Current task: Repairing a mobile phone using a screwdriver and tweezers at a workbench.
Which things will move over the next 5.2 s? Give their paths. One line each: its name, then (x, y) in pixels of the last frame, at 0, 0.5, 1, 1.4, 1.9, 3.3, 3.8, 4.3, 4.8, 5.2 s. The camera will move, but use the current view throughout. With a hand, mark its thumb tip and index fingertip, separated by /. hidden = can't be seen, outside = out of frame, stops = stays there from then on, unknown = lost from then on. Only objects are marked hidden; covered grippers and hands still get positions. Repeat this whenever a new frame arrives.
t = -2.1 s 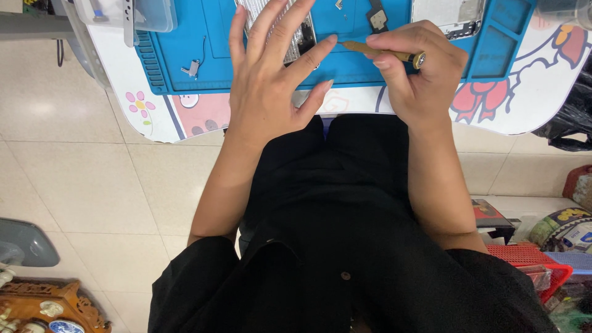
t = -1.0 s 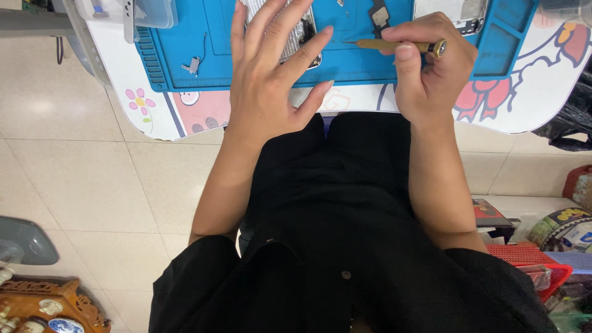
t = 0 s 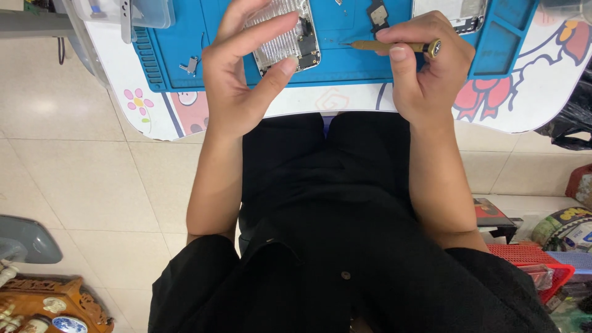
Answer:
gold precision screwdriver: (390, 46) (349, 66) (326, 67) (388, 53) (380, 51) (375, 52) (383, 52) (402, 43) (395, 44) (398, 47)
left hand: (293, 66)/(293, 29) (254, 38)/(264, 14) (254, 40)/(267, 14) (294, 68)/(293, 29) (317, 85)/(326, 41) (312, 72)/(315, 43) (322, 88)/(333, 43) (323, 82)/(332, 44) (321, 78)/(329, 40) (274, 54)/(274, 41)
right hand: (393, 38)/(387, 33) (341, 85)/(347, 58) (330, 92)/(325, 63) (394, 51)/(393, 42) (376, 48)/(381, 42) (371, 50)/(376, 40) (379, 49)/(382, 40) (417, 38)/(411, 33) (405, 37)/(403, 32) (412, 43)/(405, 34)

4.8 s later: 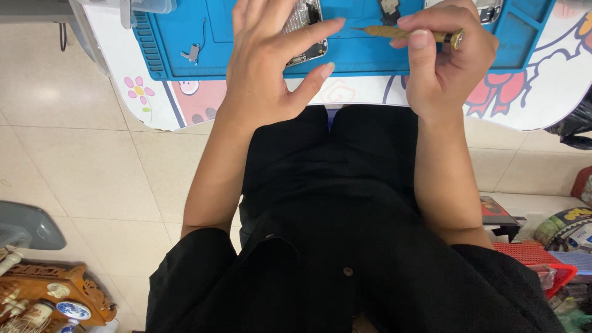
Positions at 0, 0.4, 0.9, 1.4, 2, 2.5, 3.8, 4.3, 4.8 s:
gold precision screwdriver: (407, 33) (409, 37) (397, 35) (393, 39) (393, 38) (391, 40) (392, 37) (417, 46) (413, 96)
tiny dark phone bracket: hidden (291, 53) (271, 63) hidden hidden hidden (273, 57) (280, 74) (318, 96)
left hand: (328, 69)/(337, 28) (279, 42)/(279, 28) (271, 68)/(265, 68) (270, 64)/(266, 69) (271, 69)/(272, 73) (270, 86)/(270, 65) (270, 60)/(264, 65) (280, 82)/(268, 76) (325, 128)/(312, 121)
right hand: (418, 26)/(415, 21) (425, 33)/(418, 23) (412, 35)/(408, 20) (408, 35)/(404, 23) (405, 37)/(401, 24) (404, 36)/(401, 24) (403, 32)/(399, 23) (440, 51)/(428, 36) (401, 99)/(395, 95)

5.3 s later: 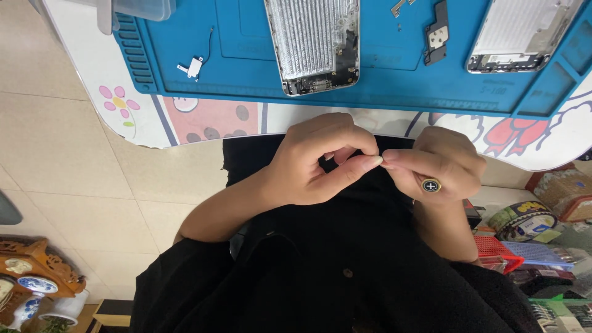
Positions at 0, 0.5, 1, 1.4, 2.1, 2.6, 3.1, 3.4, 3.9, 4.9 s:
gold precision screwdriver: (427, 182) (419, 178) (429, 89) (413, 82) (397, 95) (465, 133) (378, 122) (356, 111) (352, 110) hidden
tiny dark phone bracket: (382, 159) (378, 153) (388, 67) (378, 58) stops
left hand: (375, 161)/(370, 155) (368, 152)/(366, 143) (367, 155)/(374, 144) (367, 156)/(375, 147) (370, 156)/(378, 142) (350, 157)/(355, 147) (304, 113)/(284, 63) (301, 111)/(284, 61) (302, 110)/(284, 59) (306, 114)/(281, 69)
right hand: (378, 156)/(397, 148) (375, 161)/(389, 145) (395, 71)/(409, 67) (385, 65)/(394, 55) (367, 83)/(382, 75) (429, 108)/(418, 87) (402, 143)/(379, 98) (359, 131)/(344, 93) (354, 126)/(342, 94) (286, 114)/(299, 110)

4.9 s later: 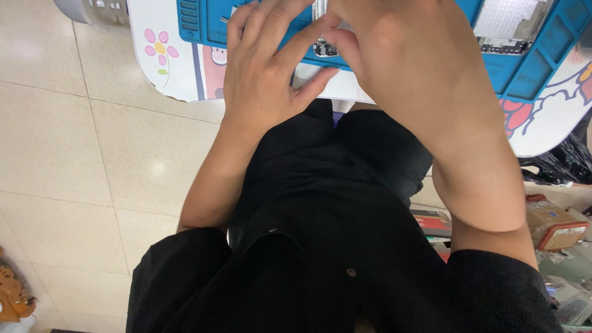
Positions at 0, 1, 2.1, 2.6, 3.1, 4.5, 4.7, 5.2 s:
gold precision screwdriver: hidden hidden (445, 62) (451, 86) (450, 89) (443, 82) (409, 66) (364, 51)
left hand: (336, 69)/(325, 22) (333, 72)/(322, 28) (340, 72)/(332, 25) (395, 101)/(404, 68) (393, 100)/(414, 63) (351, 91)/(343, 28) (339, 86)/(319, 16) (345, 75)/(314, 8)
right hand: (339, 39)/(353, 30) (345, 52)/(349, 20) (440, 70)/(457, 47) (452, 80)/(471, 68) (448, 80)/(459, 78) (451, 80)/(447, 79) (428, 60)/(423, 54) (362, 64)/(357, 45)

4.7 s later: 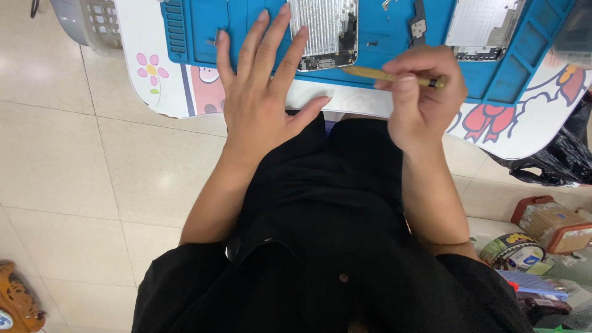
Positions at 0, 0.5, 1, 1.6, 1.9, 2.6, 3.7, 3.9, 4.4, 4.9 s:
gold precision screwdriver: (388, 77) (344, 66) (339, 62) (339, 67) (335, 69) hidden hidden hidden (363, 64) (441, 79)
left hand: (327, 97)/(303, 34) (331, 86)/(298, 27) (331, 86)/(300, 30) (330, 87)/(301, 30) (328, 86)/(303, 30) (323, 87)/(302, 45) (326, 86)/(303, 40) (326, 86)/(303, 46) (328, 87)/(305, 34) (342, 97)/(338, 69)
right hand: (404, 71)/(402, 65) (341, 78)/(338, 59) (332, 71)/(334, 57) (329, 77)/(331, 61) (318, 68)/(326, 64) (287, 67)/(305, 55) (297, 68)/(287, 36) (297, 72)/(276, 51) (358, 72)/(353, 48) (432, 76)/(455, 65)

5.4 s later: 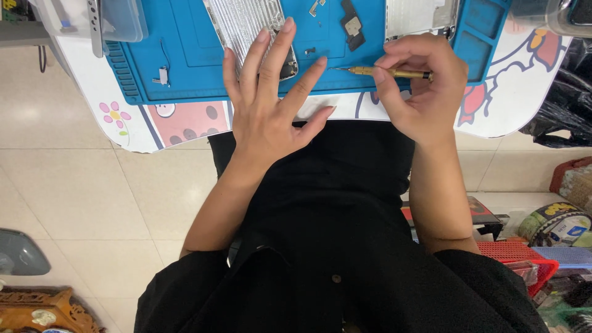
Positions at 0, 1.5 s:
right hand: (378, 66)/(394, 52) (389, 63)/(422, 43)

